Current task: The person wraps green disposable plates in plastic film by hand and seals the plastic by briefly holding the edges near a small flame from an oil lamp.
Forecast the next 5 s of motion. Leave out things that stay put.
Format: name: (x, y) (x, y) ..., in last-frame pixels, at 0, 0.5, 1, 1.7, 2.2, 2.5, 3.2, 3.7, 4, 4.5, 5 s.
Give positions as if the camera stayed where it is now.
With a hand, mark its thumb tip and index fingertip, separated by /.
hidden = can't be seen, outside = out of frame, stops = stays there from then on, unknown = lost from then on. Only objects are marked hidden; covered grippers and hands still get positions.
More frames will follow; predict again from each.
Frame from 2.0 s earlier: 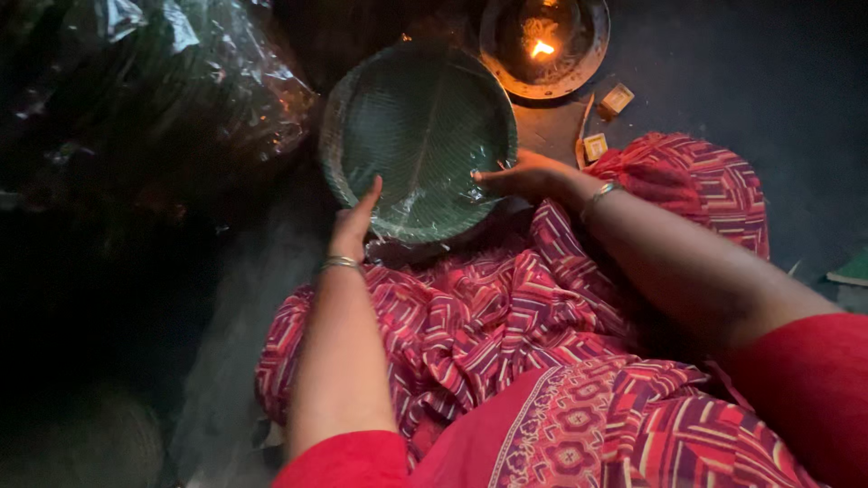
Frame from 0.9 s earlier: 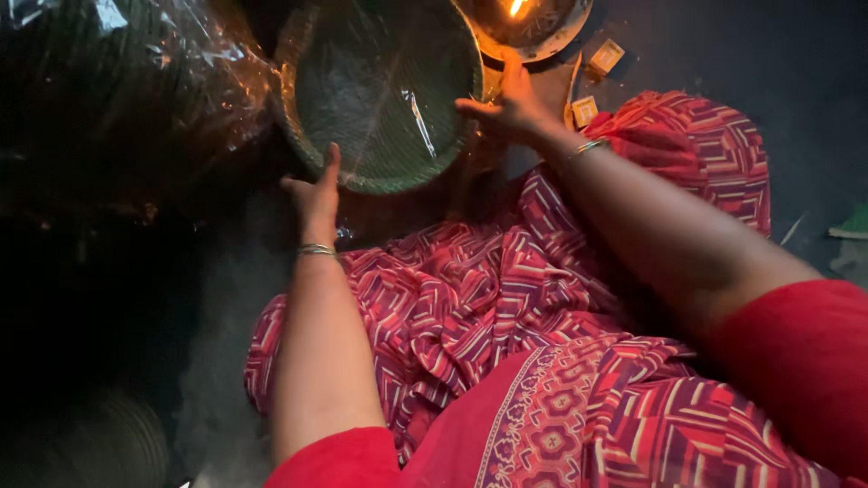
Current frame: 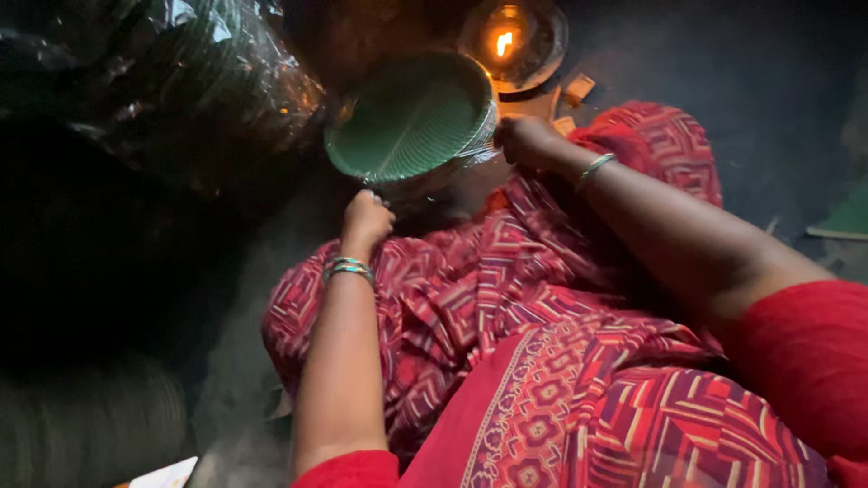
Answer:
plastic-wrapped stack of green plates: (411, 122) (489, 294) (337, 48) (470, 185) (448, 185) (477, 193) (487, 171) (462, 174) (444, 164) (420, 145) (420, 154)
left hand: (384, 203)/(385, 205) (234, 226)/(224, 228) (246, 138)/(248, 140) (387, 115)/(386, 113) (370, 92)/(375, 90) (408, 108)/(406, 109) (416, 203)/(392, 180) (401, 180)/(372, 168) (367, 164)/(344, 123) (380, 234)/(331, 158) (387, 252)/(384, 251)
right hand: (497, 137)/(496, 136) (689, 171)/(659, 152) (496, 115)/(490, 121) (540, 95)/(543, 92) (514, 140)/(510, 113) (447, 125)/(442, 103) (562, 84)/(553, 84) (532, 97)/(533, 106) (527, 144)/(521, 118) (487, 157)/(482, 145) (515, 186)/(508, 191)

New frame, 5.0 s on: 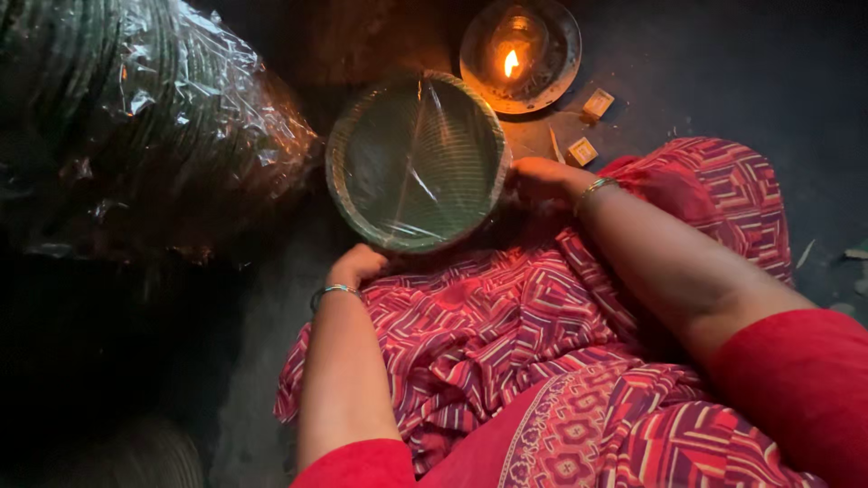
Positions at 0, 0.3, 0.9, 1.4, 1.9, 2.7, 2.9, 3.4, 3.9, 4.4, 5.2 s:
plastic-wrapped stack of green plates: (416, 163) (410, 138) (414, 140) (518, 266) (452, 195) (467, 194) (454, 202) (487, 233) (448, 191) (535, 194) (853, 80)
left hand: (390, 264)/(387, 263) (367, 248)/(375, 250) (389, 230)/(392, 227) (253, 196)/(236, 210) (311, 147)/(317, 145) (342, 146)/(349, 152) (317, 133)/(328, 140) (376, 134)/(385, 136) (378, 195)/(349, 182) (412, 208)/(359, 128) (680, 175)/(676, 137)
right hand: (516, 189)/(509, 194) (509, 164)/(504, 175) (525, 184)/(517, 178) (636, 76)/(621, 73) (522, 111)/(520, 103) (531, 106)/(542, 95) (509, 160)/(501, 135) (439, 168)/(439, 155) (516, 98)/(511, 105) (553, 161)/(521, 146) (717, 177)/(729, 153)

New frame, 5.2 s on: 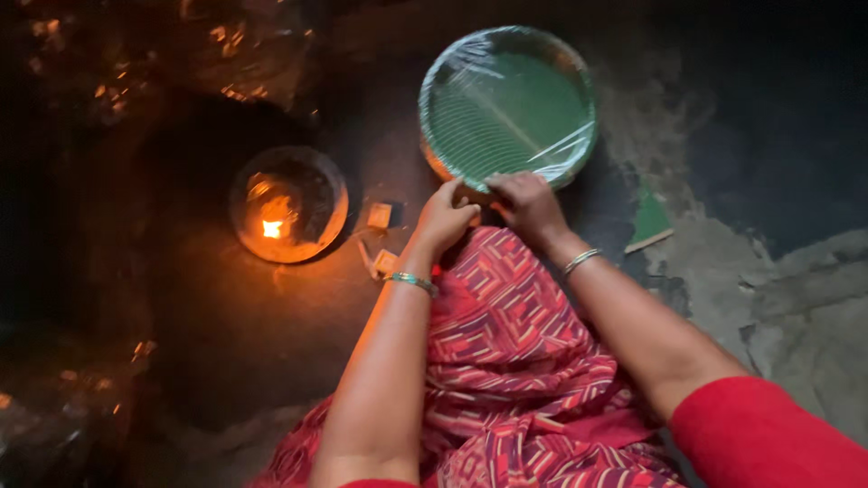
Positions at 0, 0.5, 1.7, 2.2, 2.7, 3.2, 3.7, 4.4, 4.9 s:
plastic-wrapped stack of green plates: (507, 111) (438, 208) stops
plastic-wrapped stack of green plates: hidden outside outside (80, 453) (224, 322) (170, 349) (183, 336) (135, 389) (185, 371)
left hand: (476, 207)/(461, 176) outside outside outside (201, 363)/(181, 410) (200, 404)/(228, 412) (210, 401)/(213, 402) (23, 471)/outside (92, 404)/(101, 400)
right hand: (494, 202)/(489, 181) (190, 297)/(110, 252) outside (280, 230)/(257, 223) (293, 280)/(301, 223) (277, 291)/(296, 303) (307, 266)/(308, 266) (304, 218)/(296, 224) (302, 257)/(286, 257)

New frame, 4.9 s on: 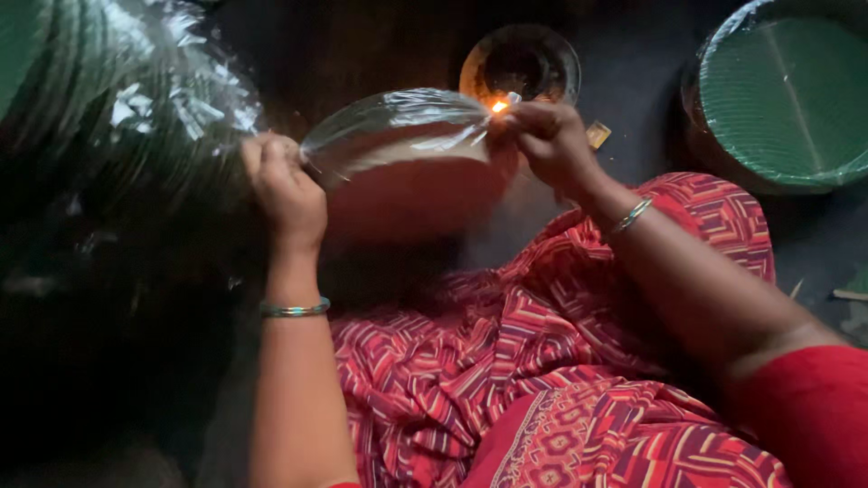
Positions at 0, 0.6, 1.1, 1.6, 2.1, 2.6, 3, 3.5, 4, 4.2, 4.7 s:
plastic-wrapped stack of green plates: (407, 165) (441, 207) (430, 210) (473, 224) (451, 219) (453, 195) (427, 191) (393, 155) (396, 166) (404, 159) (508, 256)
left hand: (288, 156)/(295, 157) (359, 121)/(358, 125) (332, 124)/(341, 121) (384, 147)/(385, 150) (292, 174)/(324, 203) (395, 220)/(366, 191) (360, 195)/(335, 172) (413, 248)/(388, 193) (377, 275)/(374, 268) (369, 259)/(369, 256) (233, 195)/(227, 200)
right hand: (512, 128)/(498, 119) (518, 127)/(527, 121) (512, 144)/(522, 122) (413, 163)/(404, 148) (472, 141)/(466, 132) (534, 117)/(529, 117) (517, 121)/(519, 122) (476, 139)/(471, 112) (489, 192)/(495, 196) (494, 195)/(504, 201) (566, 65)/(557, 67)

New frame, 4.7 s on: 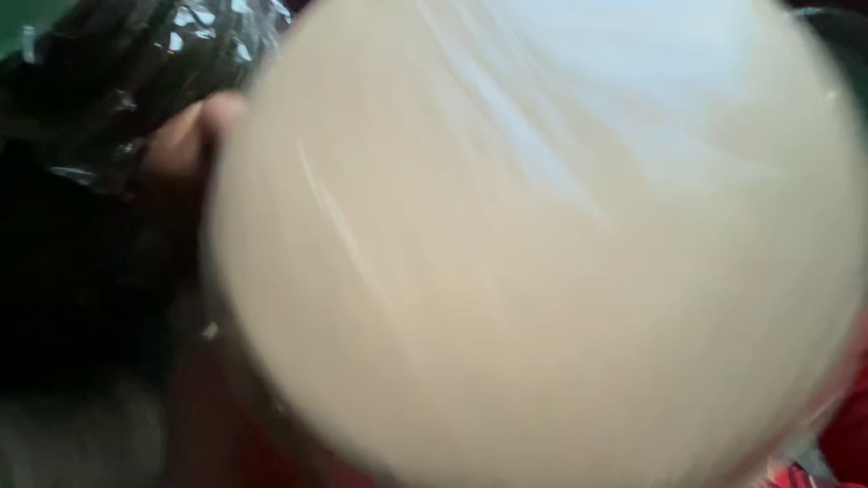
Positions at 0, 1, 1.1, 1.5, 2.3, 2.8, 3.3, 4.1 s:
plastic-wrapped stack of green plates: (536, 237) (486, 169) (488, 168) (468, 157) (523, 199) (494, 174) (494, 159) outside
left hand: (284, 147)/(277, 150) (378, 131)/(378, 133) (378, 128)/(377, 132) (340, 100)/(346, 106) (371, 119)/(374, 126) (419, 193)/(388, 175) (392, 178)/(360, 136) (728, 184)/(741, 104)
right hand: (607, 63)/(598, 66) (540, 113)/(552, 110) (542, 116)/(555, 112) (511, 129)/(506, 114) (419, 154)/(418, 142) (555, 112)/(549, 117) (546, 138)/(546, 122) (797, 186)/(815, 169)

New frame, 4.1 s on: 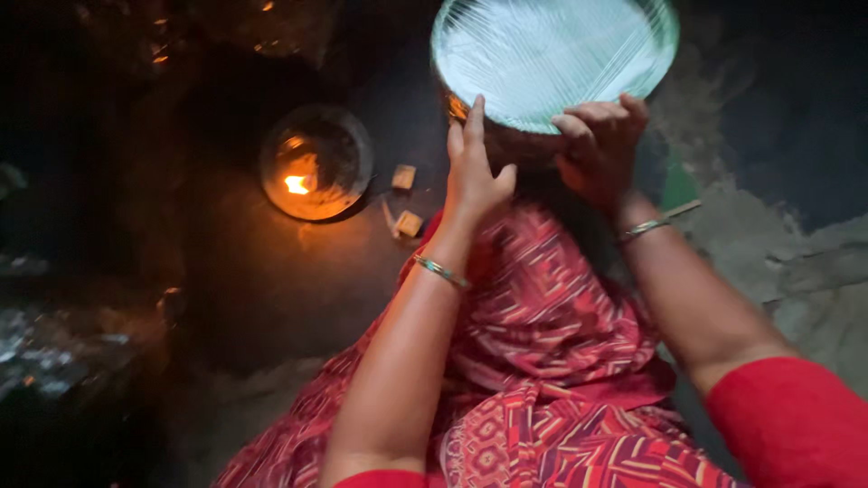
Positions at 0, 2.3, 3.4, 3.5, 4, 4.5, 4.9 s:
plastic-wrapped stack of green plates: (553, 61) (206, 413) stops
plastic-wrapped stack of green plates: hidden (134, 364) (205, 296) (206, 295) (241, 378) (80, 289) (77, 262)
left hand: (511, 164)/(469, 96) outside (209, 381)/(236, 385) (207, 385)/(230, 387) outside (86, 450)/(76, 453) (55, 402)/(45, 382)

